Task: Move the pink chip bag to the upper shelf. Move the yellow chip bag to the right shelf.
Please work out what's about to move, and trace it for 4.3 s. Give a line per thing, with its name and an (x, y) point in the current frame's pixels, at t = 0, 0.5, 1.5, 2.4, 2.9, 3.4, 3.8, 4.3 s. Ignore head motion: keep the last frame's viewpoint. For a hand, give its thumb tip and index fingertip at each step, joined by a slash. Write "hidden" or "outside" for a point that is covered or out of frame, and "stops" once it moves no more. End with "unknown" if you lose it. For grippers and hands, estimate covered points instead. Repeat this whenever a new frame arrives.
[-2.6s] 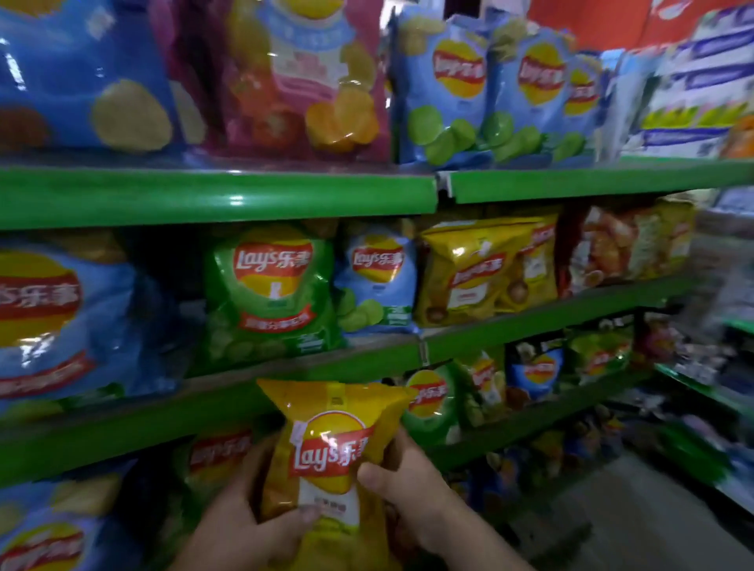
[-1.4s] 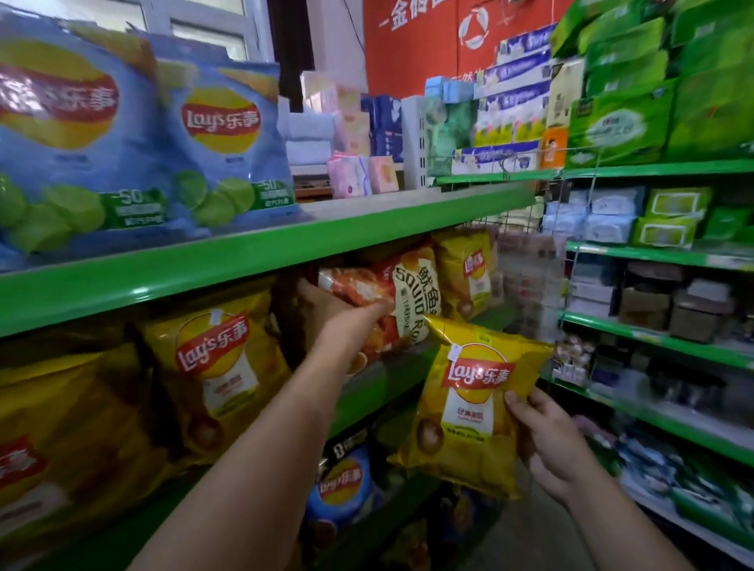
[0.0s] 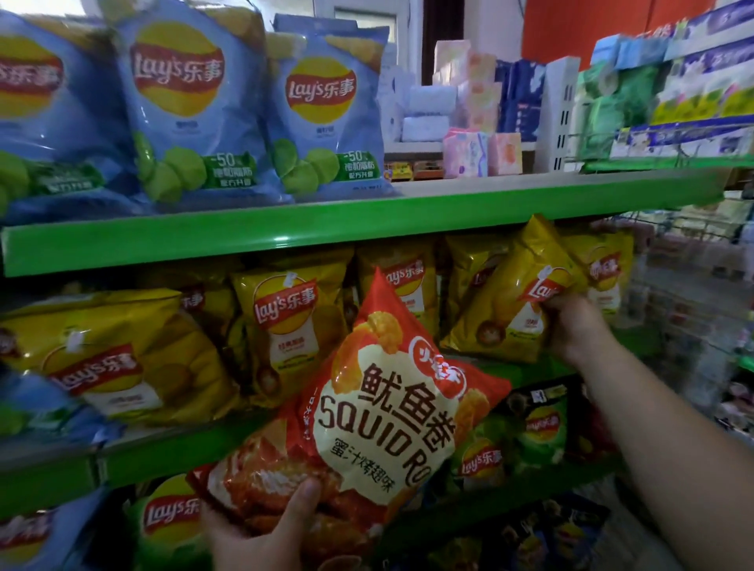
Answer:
yellow Lay's chip bag: (521, 300) (488, 289) (485, 292) hidden hidden hidden hidden hidden
red squid roll snack bag: (353, 430) (350, 437) (305, 444) outside outside outside outside outside
left hand: (332, 468)/(262, 449) (319, 470)/(226, 456) (286, 488)/(218, 471) outside outside outside outside outside
right hand: (534, 298)/(523, 282) (498, 269)/(501, 253) (495, 289)/(479, 277) outside/(231, 486) outside/(107, 539) outside outside outside

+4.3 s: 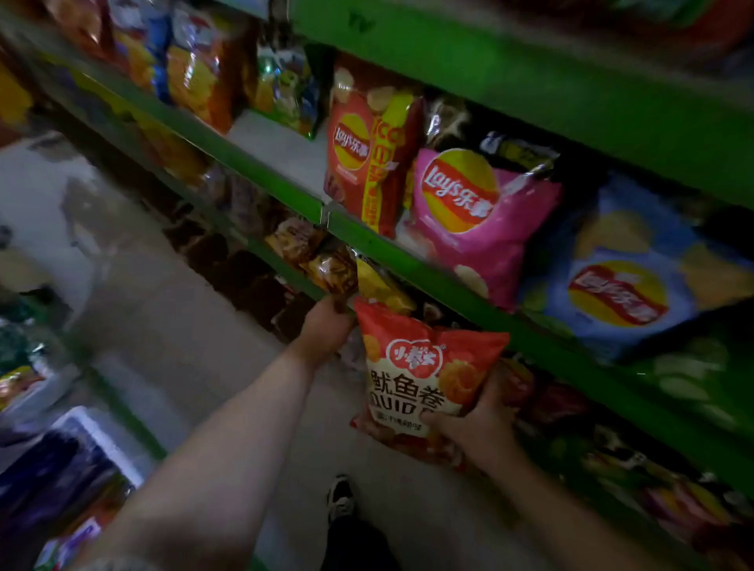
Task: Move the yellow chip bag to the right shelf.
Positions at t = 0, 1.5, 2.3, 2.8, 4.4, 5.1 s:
red squid roll snack bag: (418, 383) (371, 287) (374, 277) (363, 270) (464, 347) hidden
yellow Lay's chip bag: (382, 288) (292, 308) (337, 305) (346, 311) outside hidden
green Lay's bag with black top: (622, 465) (622, 465) (622, 465) (622, 465) (622, 465) outside
left hand: (362, 311)/(359, 309) (280, 294)/(278, 286) (329, 290)/(327, 276) (340, 293)/(340, 283) (640, 472)/(628, 426) unknown
right hand: (417, 417)/(465, 359) (374, 299)/(412, 293) (381, 295)/(416, 289) (396, 303)/(416, 287) outside unknown

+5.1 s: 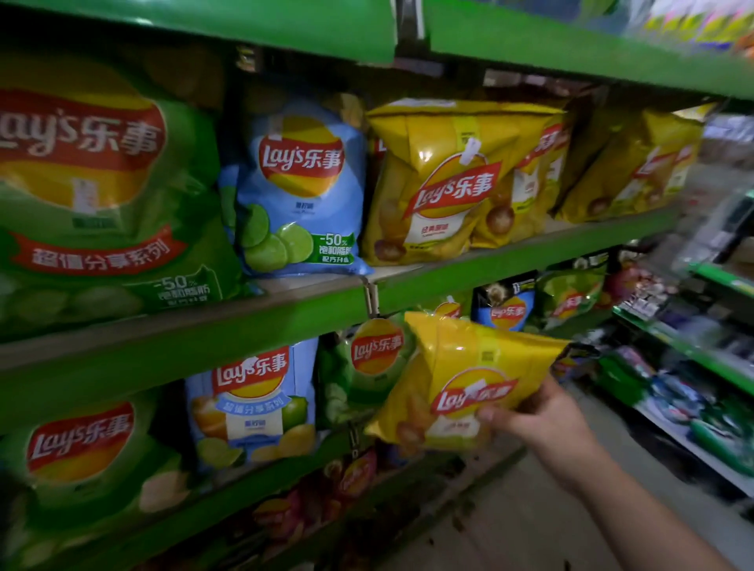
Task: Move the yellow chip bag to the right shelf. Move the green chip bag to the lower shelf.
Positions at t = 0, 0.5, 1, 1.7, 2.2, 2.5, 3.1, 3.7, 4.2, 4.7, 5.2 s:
yellow Lay's chip bag: (465, 386) (619, 326) (710, 201) (593, 172) (578, 166) (590, 170) (573, 167) stops
green Lay's bag with black top: (300, 531) (387, 500) (500, 360) (540, 296) (554, 312) (561, 309) (555, 323) (565, 362) (601, 348) (662, 333) (689, 330)
right hand: (476, 425)/(488, 374) (622, 354)/(666, 315) (713, 224)/(750, 191) (606, 175)/(609, 154) (590, 178)/(595, 160) (612, 175)/(632, 153) (600, 150)/(603, 125) (598, 364)/(552, 327) (625, 337)/(608, 323) (677, 324)/(684, 311) (705, 319)/(707, 313)

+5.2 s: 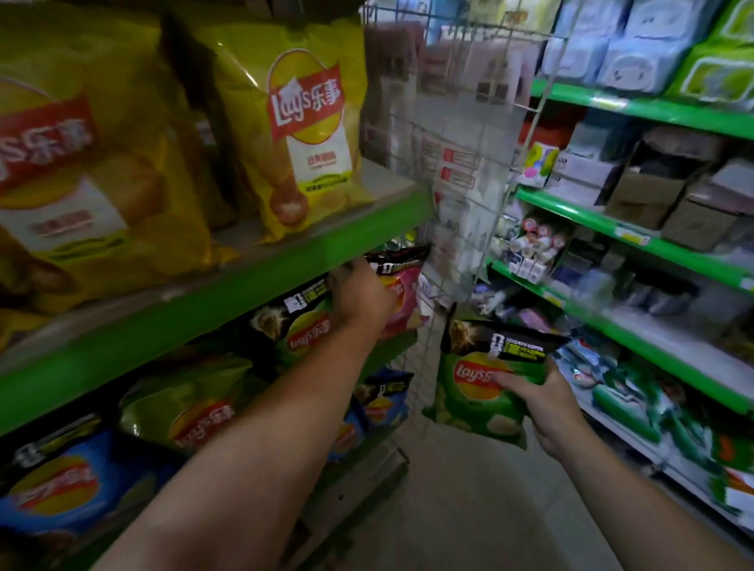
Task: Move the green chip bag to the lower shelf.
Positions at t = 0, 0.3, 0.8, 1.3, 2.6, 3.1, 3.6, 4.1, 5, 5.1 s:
green Lay's bag with black top: (485, 379) (482, 370) (482, 356) (384, 296) hidden hidden hidden hidden hidden hidden
pink Lay's bag with black top: (398, 292) (397, 296) (388, 338) (326, 460) outside outside outside outside outside outside
left hand: (390, 291)/(351, 258) (388, 282)/(369, 262) (367, 339)/(347, 324) (300, 468)/(285, 440) outside outside outside unknown
right hand: (489, 374)/(507, 349) (486, 367)/(500, 342) (481, 356)/(503, 334) (380, 294)/(397, 270) outside outside outside outside outside outside

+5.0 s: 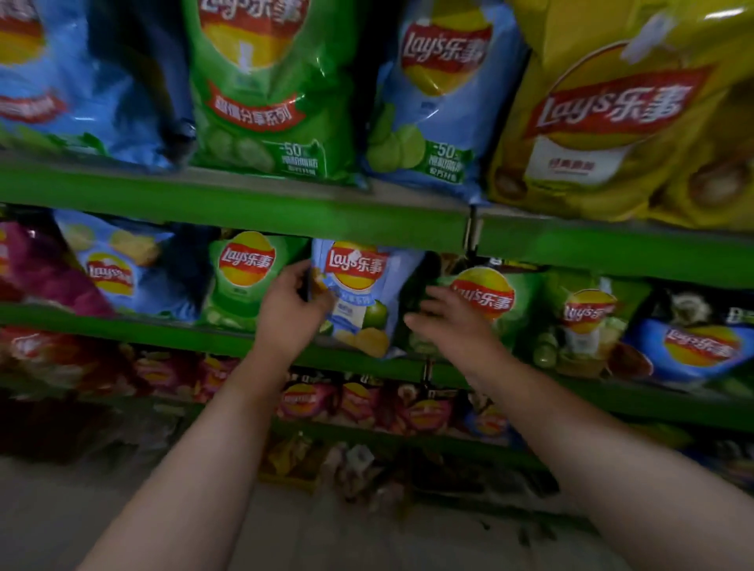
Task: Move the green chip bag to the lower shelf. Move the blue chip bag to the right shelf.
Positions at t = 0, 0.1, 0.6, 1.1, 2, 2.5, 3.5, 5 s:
light blue lime Lay's bag: (357, 294) (359, 295) (363, 295) (367, 292) (379, 350) (371, 375) (398, 316) (244, 54)
large green cucumber Lay's bag: (273, 82) (273, 82) (273, 82) (273, 82) (273, 82) (278, 71) (98, 221) (352, 357)
left hand: (333, 291)/(315, 264) (325, 289)/(303, 266) (272, 287)/(209, 254) (263, 298)/(204, 260) (230, 286)/(204, 252) (298, 68)/outside outside (356, 444)/(273, 341)
right hand: (401, 314)/(420, 287) (383, 291)/(408, 261) (378, 274)/(414, 251) (385, 271)/(423, 249) (401, 304)/(399, 260) (400, 357)/(400, 292) (420, 255)/(443, 193) (339, 359)/(356, 330)

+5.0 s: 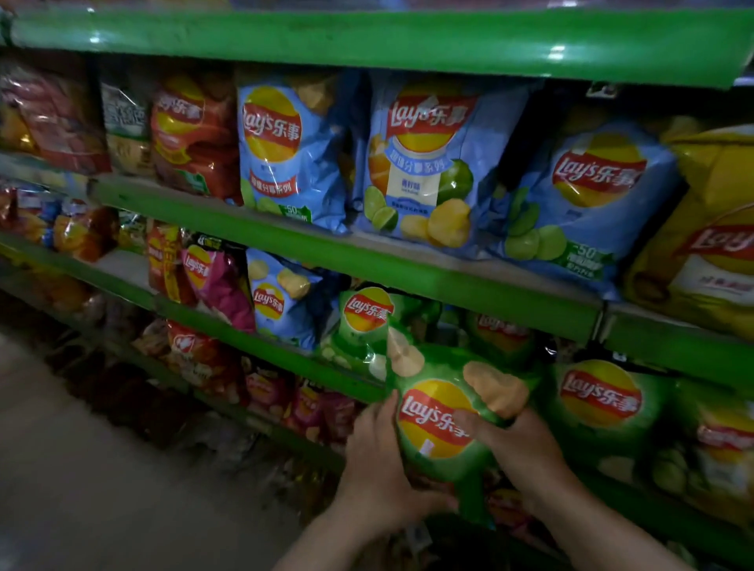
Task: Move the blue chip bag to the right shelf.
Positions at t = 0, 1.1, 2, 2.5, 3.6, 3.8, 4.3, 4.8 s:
large green cucumber Lay's bag: (454, 418) (485, 360) (443, 359) (443, 359) (443, 359) hidden hidden hidden
left hand: (459, 504)/(397, 384) (368, 337)/(327, 295) (420, 360)/(388, 316) (655, 488)/(648, 471) outside outside outside outside
right hand: (452, 415)/(469, 392) (502, 344)/(526, 342) (539, 382)/(542, 375) outside outside outside outside outside

